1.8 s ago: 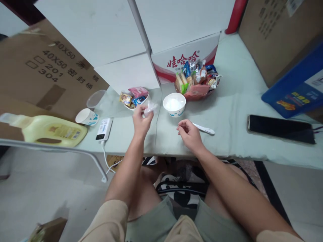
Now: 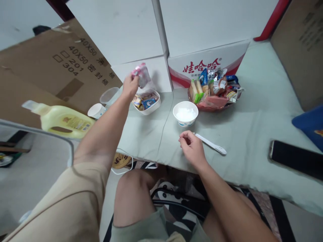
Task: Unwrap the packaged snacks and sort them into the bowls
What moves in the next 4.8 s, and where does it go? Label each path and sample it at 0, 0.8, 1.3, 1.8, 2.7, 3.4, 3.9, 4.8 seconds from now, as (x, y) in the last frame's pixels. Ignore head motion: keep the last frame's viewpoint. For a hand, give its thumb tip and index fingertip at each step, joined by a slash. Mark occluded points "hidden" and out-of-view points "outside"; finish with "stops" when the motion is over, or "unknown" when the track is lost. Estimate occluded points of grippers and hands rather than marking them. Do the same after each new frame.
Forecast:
pink wafer packets: (142, 75) (166, 138) (164, 137) (169, 134) (171, 132) (172, 136) (169, 139) (172, 150)
clear plastic wrap sheet: (142, 75) (165, 138) (166, 138) (169, 134) (171, 132) (173, 136) (174, 142) (177, 156)
white utility knife: (211, 145) (211, 145) (211, 145) (207, 141) (186, 137) (206, 138) (213, 143) (213, 143)
left hand: (140, 76)/(141, 77) (168, 135)/(168, 128) (167, 137)/(160, 122) (166, 132)/(163, 125) (174, 135)/(166, 126) (171, 133)/(165, 126) (167, 133)/(166, 129) (154, 122)/(153, 123)
right hand: (180, 138)/(180, 139) (173, 143)/(174, 146) (181, 141)/(185, 138) (207, 142)/(209, 137) (183, 140)/(182, 140) (209, 141)/(209, 134) (188, 152)/(184, 152) (196, 154)/(191, 150)

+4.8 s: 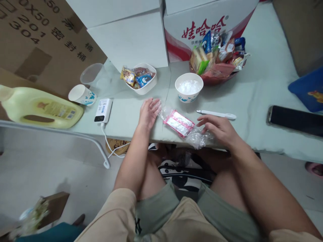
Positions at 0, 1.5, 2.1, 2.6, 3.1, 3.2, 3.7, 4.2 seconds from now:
pink wafer packets: (179, 124) (183, 120) (200, 110) (173, 112) (164, 118) stops
clear plastic wrap sheet: (185, 128) (184, 129) (174, 116) (161, 120) (159, 107) stops
white paper bowl with blue pattern: (189, 88) (189, 88) (189, 88) (189, 88) (189, 88) (189, 88) (189, 85) outside
red bowl of assorted snacks: (218, 60) (218, 60) (218, 60) (218, 60) (218, 60) (213, 61) (230, 62) (270, 63)
left hand: (154, 99)/(152, 101) (174, 115)/(171, 118) (154, 105)/(154, 105) (148, 105)/(151, 109) (140, 101)/(139, 99) (145, 101)/(145, 100) (190, 95)/(189, 88) (250, 15)/(246, 16)
right hand: (203, 125)/(197, 123) (183, 125)/(187, 116) (205, 117)/(200, 107) (176, 116)/(177, 105) (214, 86)/(213, 78) (212, 84)/(211, 77) (226, 85)/(225, 81) (258, 95)/(257, 96)

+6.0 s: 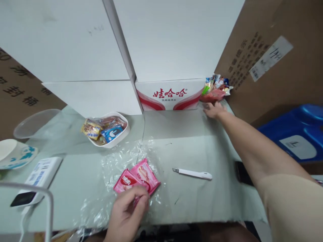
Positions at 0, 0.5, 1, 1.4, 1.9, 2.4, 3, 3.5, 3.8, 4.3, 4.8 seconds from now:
pink wafer packets: (137, 179) (137, 179) (137, 179) (137, 179) (137, 179) (137, 179) (137, 179) (137, 179) (137, 179) (137, 179) (137, 189)
white square bowl: (108, 131) (108, 131) (108, 131) (104, 135) (94, 136) (171, 107) (192, 136) stops
white paper bowl with blue pattern: (15, 155) (15, 155) (15, 155) (15, 155) (15, 155) (15, 155) (15, 155) (14, 160) (60, 126) (157, 122) (158, 121)
wrapped gold snack bundle: (92, 128) (92, 128) (92, 128) (86, 131) (92, 139) (98, 146) stops
wrapped blue snack bundle: (113, 133) (113, 133) (113, 133) (107, 133) (122, 133) (136, 132) stops
left hand: (145, 195)/(146, 209) (104, 184)/(109, 191) (101, 176)/(105, 184) (103, 171)/(107, 179) (99, 174)/(101, 181) (98, 171)/(100, 180) (93, 173)/(96, 180) (88, 178)/(93, 177) (75, 179)/(80, 184) (106, 164)/(106, 172) (120, 170)/(119, 182)
right hand: (202, 110)/(206, 106) (184, 137)/(182, 132) (123, 145)/(120, 138) (110, 140)/(112, 139) (98, 127)/(96, 130) (173, 123)/(177, 113) (99, 155)/(106, 150) (24, 170)/(23, 176) (54, 147)/(58, 148) (156, 133)/(152, 127) (136, 203)/(144, 176)

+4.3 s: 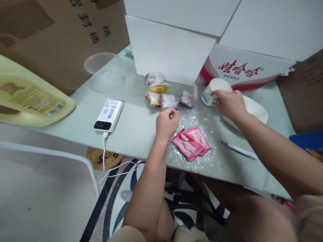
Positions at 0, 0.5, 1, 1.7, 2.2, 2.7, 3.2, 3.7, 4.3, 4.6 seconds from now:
pink wafer packets: (191, 143) (190, 142) (201, 139) (229, 132) (215, 131) (251, 106) (251, 108) (244, 112) (252, 118) (252, 118)
clear plastic wrap sheet: (192, 140) (192, 140) (192, 140) (194, 141) (195, 138) (202, 140) (204, 138) (203, 137) (202, 141) (208, 150)
left hand: (177, 112)/(177, 119) (187, 122)/(181, 132) (202, 139)/(201, 124) (187, 142)/(187, 132) (187, 144)/(190, 134) (190, 145)/(192, 135) (189, 144)/(192, 135) (189, 143)/(192, 134) (188, 144)/(194, 134) (200, 148)/(199, 142)
right hand: (217, 101)/(210, 96) (189, 152)/(197, 135) (203, 147)/(205, 134) (233, 142)/(231, 129) (222, 142)/(220, 127) (256, 117)/(255, 104) (256, 114)/(255, 106) (247, 119)/(246, 117) (222, 174)/(213, 161) (225, 178)/(217, 175)

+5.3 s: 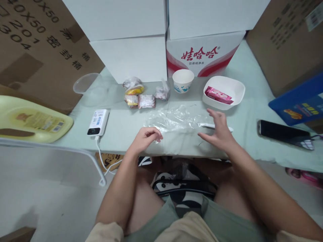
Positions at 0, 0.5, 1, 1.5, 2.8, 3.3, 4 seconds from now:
clear plastic wrap sheet: (179, 122) (179, 128) (174, 126) (172, 129) (170, 128) (170, 131) (179, 145)
left hand: (159, 136)/(161, 139) (160, 137)/(156, 121) (150, 125)/(137, 113) (152, 125)/(139, 112) (145, 122)/(144, 119) (147, 124)/(148, 117) (166, 122)/(163, 112)
right hand: (197, 132)/(205, 109) (199, 126)/(205, 123) (200, 127)/(203, 128) (199, 120)/(201, 123) (194, 129)/(192, 119) (192, 133)/(188, 133) (178, 135)/(177, 134)

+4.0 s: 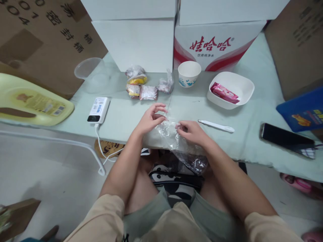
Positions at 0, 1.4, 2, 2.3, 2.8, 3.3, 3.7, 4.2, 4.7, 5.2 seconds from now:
clear plastic wrap sheet: (177, 140) (178, 132) (176, 128) (177, 129) (186, 116) (182, 120) (182, 125) (181, 124) (186, 115) (187, 123)
left hand: (165, 116)/(164, 105) (172, 125)/(172, 111) (170, 114)/(171, 109) (171, 115)/(169, 103) (176, 122)/(174, 107) (175, 114)/(175, 113) (174, 121)/(174, 114) (177, 127)/(174, 113) (183, 123)/(179, 112) (188, 124)/(185, 118)
right hand: (177, 130)/(176, 129) (184, 117)/(184, 113) (192, 126)/(184, 123) (183, 124)/(190, 108) (195, 115)/(201, 108) (187, 120)/(189, 119) (189, 123)/(190, 119) (193, 122)/(192, 111) (191, 123)/(190, 120) (185, 127)/(190, 119)

